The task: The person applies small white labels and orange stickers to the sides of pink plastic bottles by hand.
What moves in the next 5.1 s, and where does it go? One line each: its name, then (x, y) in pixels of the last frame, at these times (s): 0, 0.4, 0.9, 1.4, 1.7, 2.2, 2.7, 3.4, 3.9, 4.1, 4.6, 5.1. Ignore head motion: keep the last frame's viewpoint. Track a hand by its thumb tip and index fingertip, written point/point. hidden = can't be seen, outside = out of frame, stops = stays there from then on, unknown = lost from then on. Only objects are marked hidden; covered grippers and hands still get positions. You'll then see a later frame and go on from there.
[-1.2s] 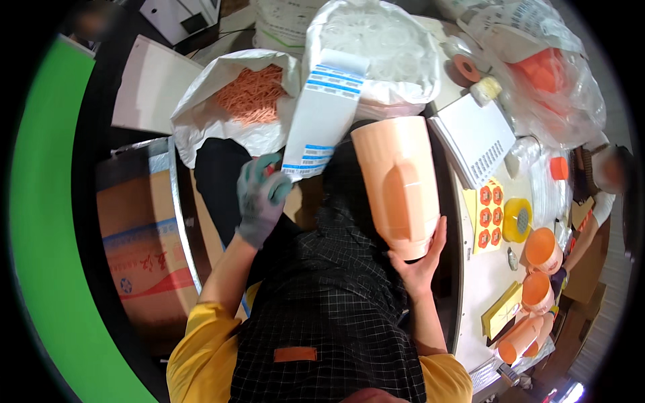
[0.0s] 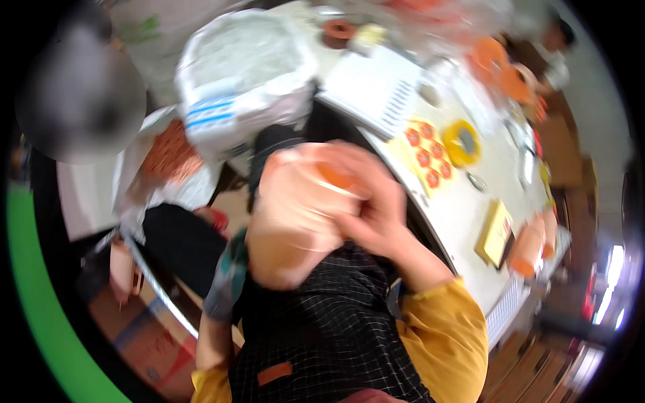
pink plastic bottle with handle: (297, 217) (259, 233) (262, 239) (255, 233) (255, 233) (246, 221) (259, 233) (264, 232) (268, 231) (272, 230) (240, 250) (254, 241)
small metal knife: (477, 181) (477, 181) (484, 181) hidden hidden hidden (254, 218) (255, 222) (265, 211) (269, 207) (244, 283) (449, 190)
small label with black logo: hidden (415, 87) (415, 87) (415, 87) (417, 83) (343, 130) (223, 226) (218, 231) (235, 225) (243, 225) hidden hidden
left hand: (249, 253)/(244, 235) (269, 256)/(252, 229) (289, 206)/(287, 171) (377, 166)/(388, 126) (379, 166)/(390, 126) (329, 252)/(328, 225) (277, 261)/(271, 258) (288, 263)/(278, 260) (290, 259)/(272, 245) (292, 260)/(273, 244) (200, 206)/(191, 186) (245, 165)/(242, 143)
right hand: (323, 216)/(330, 159) (353, 163)/(353, 147) (476, 186)/(481, 174) (416, 99)/(417, 100) (422, 96)/(421, 90) (325, 171)/(315, 157) (267, 224)/(249, 216) (271, 228)/(252, 218) (288, 207)/(269, 198) (297, 205)/(280, 190) (253, 288)/(245, 266) (444, 192)/(444, 192)

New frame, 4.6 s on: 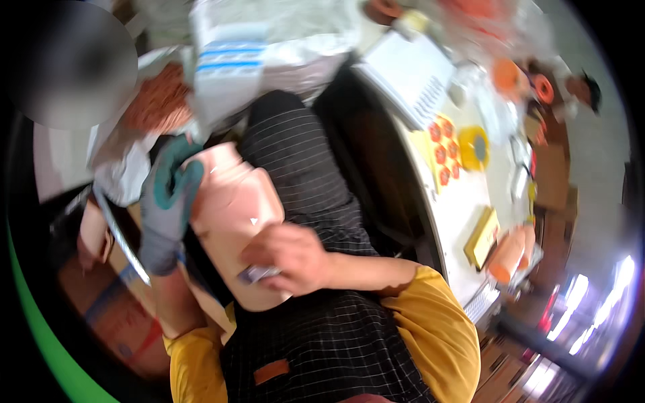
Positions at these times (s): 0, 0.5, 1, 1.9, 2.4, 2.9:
pink plastic bottle with handle: (237, 224) (258, 216) (252, 185) (252, 185) (259, 209) (258, 208)
small metal knife: (258, 273) (449, 186) (448, 182) (438, 189) (291, 172) (278, 171)
orange flower-shaped sticker: (455, 170) (455, 170) (450, 169) (417, 197) (268, 210) (257, 211)
left hand: (197, 170)/(187, 144) (266, 126)/(269, 99) (432, 175)/(437, 162) (400, 215)/(405, 202) (291, 270)/(232, 231) (297, 269)/(249, 237)
right hand: (263, 276)/(255, 250) (446, 187)/(446, 187) (450, 181)/(452, 185) (425, 188)/(435, 188) (272, 192)/(294, 173) (259, 196)/(281, 170)

